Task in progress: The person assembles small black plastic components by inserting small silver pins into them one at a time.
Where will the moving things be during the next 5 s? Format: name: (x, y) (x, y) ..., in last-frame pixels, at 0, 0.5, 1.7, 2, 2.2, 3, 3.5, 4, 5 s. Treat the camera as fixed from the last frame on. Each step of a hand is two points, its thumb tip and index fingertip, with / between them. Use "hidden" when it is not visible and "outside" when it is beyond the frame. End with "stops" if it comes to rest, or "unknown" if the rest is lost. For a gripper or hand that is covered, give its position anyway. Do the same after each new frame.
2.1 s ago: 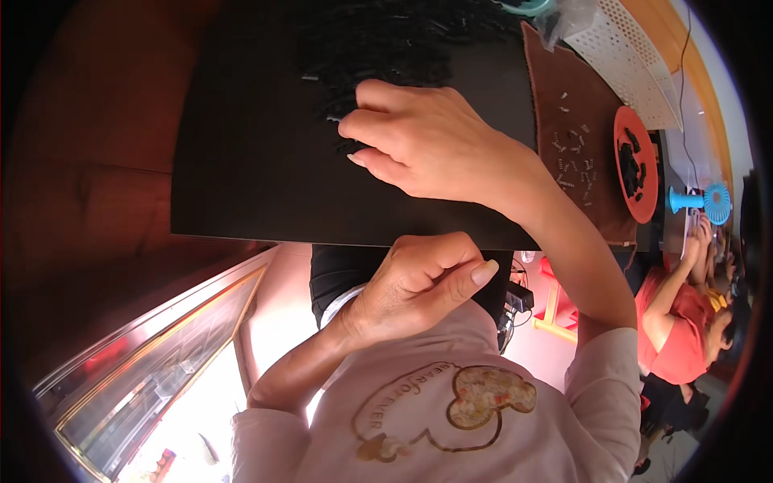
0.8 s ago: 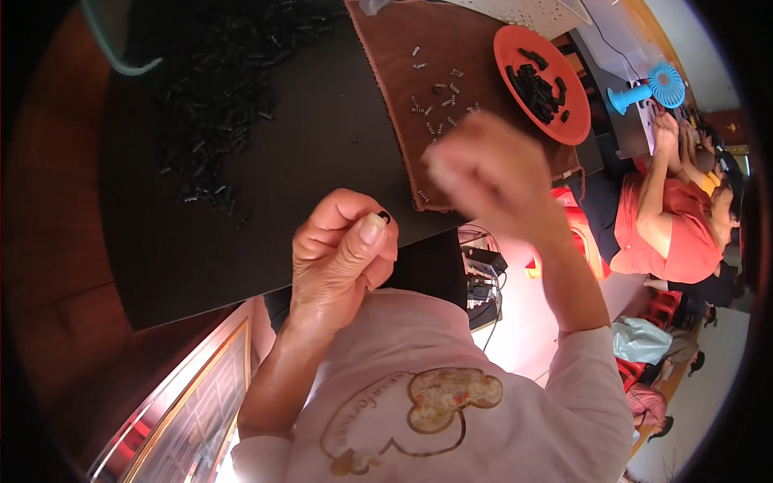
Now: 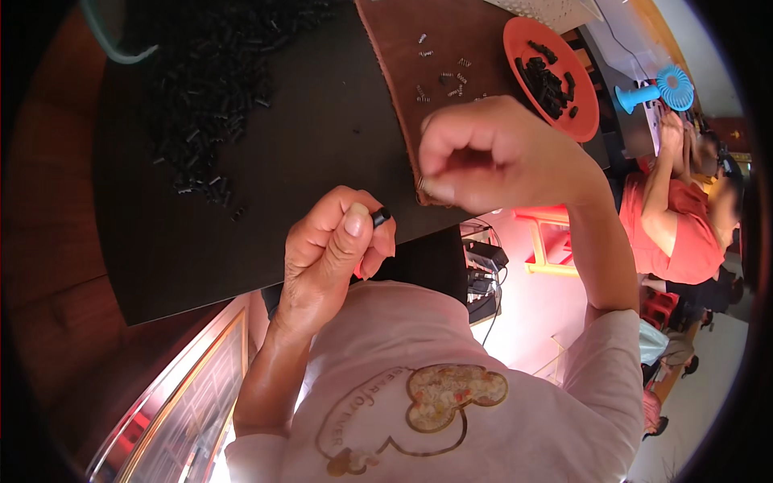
black plastic sleeve: (380, 217) (388, 243) (310, 269) (260, 305) (250, 297) (335, 207) (352, 203) (355, 209) (367, 210)
small silver spring: (420, 181) (395, 237) hidden hidden hidden hidden hidden hidden hidden
black plastic plunger: (237, 214) (237, 214) (237, 214) hidden hidden hidden (363, 202) (360, 209) (369, 214)
left hand: (354, 205)/(381, 223) (363, 228)/(398, 239) (279, 267)/(317, 263) (230, 306)/(267, 300) (219, 293)/(258, 292) (298, 195)/(343, 203) (312, 180)/(360, 205) (323, 186)/(360, 215) (343, 184)/(376, 206)
right hand: (439, 185)/(444, 177) (415, 237)/(429, 225) (305, 186)/(291, 180) (263, 216)/(250, 207) (268, 211)/(259, 197) (379, 180)/(373, 171) (391, 204)/(389, 200) (387, 206)/(395, 205) (389, 218)/(399, 212)

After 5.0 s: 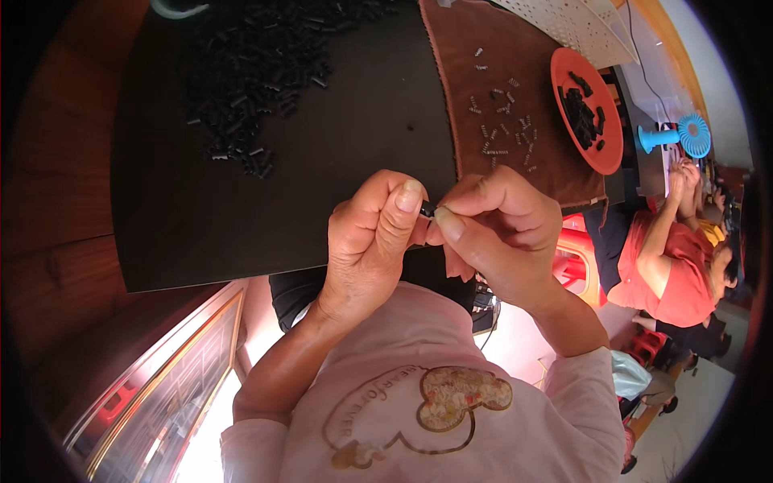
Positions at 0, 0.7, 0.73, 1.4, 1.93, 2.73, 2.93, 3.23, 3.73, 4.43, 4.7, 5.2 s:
black plastic sleeve: (425, 209) (432, 210) (431, 210) (441, 216) (444, 225) (430, 234) (430, 235) (429, 237) hidden hidden hidden hidden
black plastic plunger: (435, 214) (445, 216) (445, 214) (454, 219) (453, 236) (427, 249) (426, 250) (427, 251) hidden hidden hidden hidden
left hand: (411, 180)/(430, 206) (417, 179)/(426, 214) (414, 178)/(425, 213) (432, 184)/(431, 221) (436, 197)/(436, 223) (426, 194)/(419, 239) (428, 191)/(419, 240) (408, 178)/(414, 241) (419, 192)/(421, 256) (456, 260)/(431, 274) (415, 289)/(390, 297) (365, 271)/(356, 284)
right hand: (447, 220)/(458, 216) (455, 225)/(459, 220) (456, 223)/(460, 217) (464, 227)/(472, 223) (451, 242)/(472, 231) (423, 246)/(452, 220) (422, 249)/(449, 219) (420, 248)/(459, 229) (588, 126)/(594, 122) (447, 120)/(437, 100) (308, 145)/(283, 136) (266, 163)/(270, 145)

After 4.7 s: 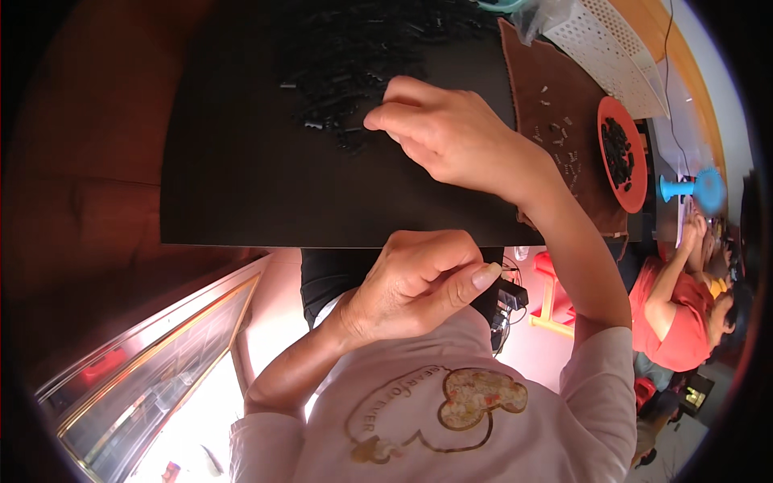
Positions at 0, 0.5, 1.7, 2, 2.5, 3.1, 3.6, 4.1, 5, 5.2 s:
black plastic sleeve: hidden hidden (503, 229) (493, 215) (472, 198) (427, 215) (371, 204) (451, 205) (474, 211) (480, 211)
small silver spring: hidden hidden (552, 164) (539, 141) (484, 195) hidden hidden hidden hidden hidden
black plastic plunger: hidden hidden hidden hidden hidden hidden (398, 142) (472, 209) (479, 217) (485, 215)
left hand: (493, 271)/(466, 279) (457, 250)/(438, 264) (494, 203)/(499, 231) (478, 189)/(492, 221) (445, 172)/(474, 209) (398, 186)/(430, 221) (340, 178)/(375, 212) (425, 172)/(451, 203) (467, 173)/(469, 216) (480, 177)/(472, 217)
right hand: (402, 136)/(382, 122) (355, 144)/(362, 128) (570, 167)/(570, 163) (550, 151)/(555, 151) (496, 193)/(495, 193) (452, 158)/(447, 151) (409, 150)/(419, 140) (495, 210)/(494, 206) (497, 229)/(499, 222) (498, 225)/(500, 220)

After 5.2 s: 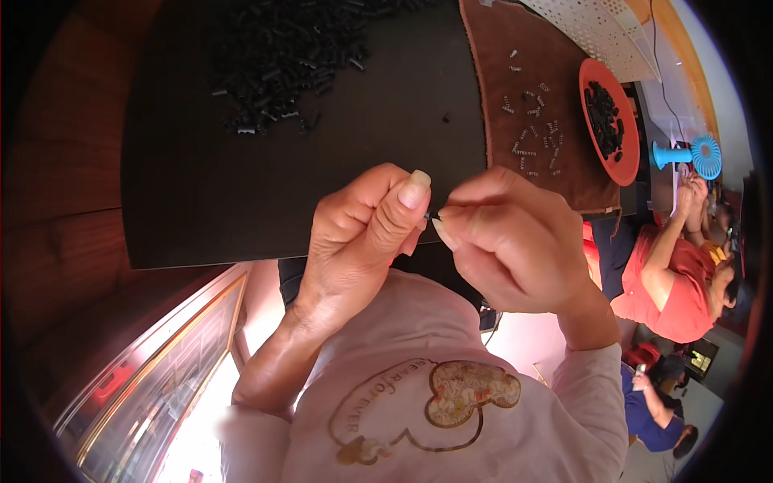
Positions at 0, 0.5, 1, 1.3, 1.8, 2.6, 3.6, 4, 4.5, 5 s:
black plastic sleeve: (428, 215) (427, 218) (436, 216) (429, 233) (426, 244) hidden hidden hidden hidden hidden
black plastic plunger: (436, 217) (438, 223) (444, 219) (438, 243) (423, 258) hidden hidden hidden hidden hidden
black plastic sleeve: hidden hidden hidden hidden hidden hidden hidden hidden (331, 99) (404, 193)
left hand: (420, 176)/(422, 220) (403, 184)/(423, 218) (427, 205)/(436, 217) (413, 207)/(425, 231) (417, 211)/(412, 242) (403, 194)/(398, 246) (381, 234)/(382, 268) (387, 232)/(387, 259) (339, 194)/(373, 202) (376, 173)/(411, 195)
right hand: (455, 227)/(453, 224) (460, 232)/(456, 226) (460, 229)/(459, 223) (442, 250)/(454, 235) (429, 255)/(455, 220) (625, 126)/(631, 134) (345, 120)/(349, 113) (308, 113)/(313, 105) (345, 109)/(351, 94) (543, 145)/(539, 129)

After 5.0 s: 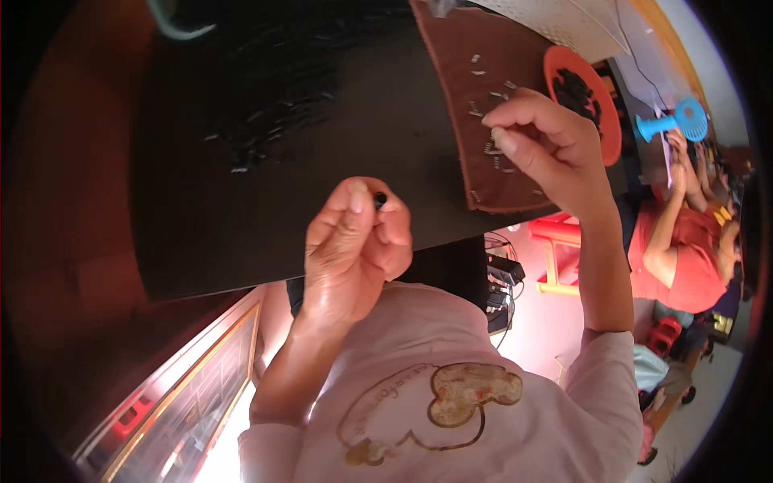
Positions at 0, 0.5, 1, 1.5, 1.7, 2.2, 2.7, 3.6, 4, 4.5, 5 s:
black plastic sleeve: (379, 199) (408, 196) (401, 201) (393, 203) (382, 211) (325, 257) (318, 247) (399, 219) (413, 214) (409, 208) (412, 229)
small silver spring: hidden (505, 126) (484, 154) (394, 198) hidden hidden hidden hidden hidden hidden hidden
black plastic plunger: hidden hidden hidden hidden hidden hidden (353, 196) (412, 222) (424, 217) (418, 220) (416, 243)
left hand: (351, 185)/(387, 200) (391, 188)/(410, 188) (370, 182)/(407, 206) (360, 182)/(398, 207) (350, 188)/(389, 215) (291, 241)/(329, 260) (283, 230)/(323, 248) (372, 190)/(404, 219) (393, 178)/(414, 221) (386, 172)/(406, 219) (394, 184)/(410, 230)
right hand: (502, 136)/(495, 122) (525, 130)/(519, 120) (492, 162)/(495, 153) (406, 197)/(407, 192) (394, 206)/(389, 197) (290, 172)/(310, 147) (362, 199)/(366, 190) (433, 222)/(432, 220) (444, 227)/(445, 222) (430, 225)/(432, 217) (422, 245)/(428, 201)

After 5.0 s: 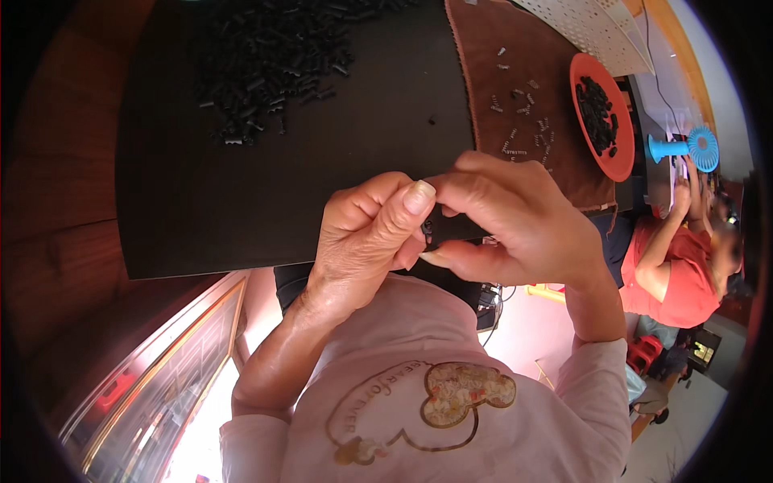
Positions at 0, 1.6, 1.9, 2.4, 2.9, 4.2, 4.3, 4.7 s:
black plastic sleeve: hidden (327, 91) (285, 117) (293, 112) (404, 202) (433, 191) (425, 192) (423, 200)
small silver spring: hidden hidden hidden hidden hidden (531, 100) (503, 140) hidden
left hand: (416, 178)/(423, 229) (439, 206)/(430, 252) (403, 263)/(394, 285) (341, 216)/(363, 249) (369, 186)/(414, 203) (408, 174)/(454, 187) (397, 171)/(446, 194) (385, 178)/(433, 219)
right hand: (435, 247)/(449, 201) (477, 84)/(472, 70) (294, 125)/(295, 115) (304, 116)/(302, 101) (418, 207)/(420, 193) (534, 111)/(536, 105) (512, 145)/(520, 137) (439, 205)/(447, 198)

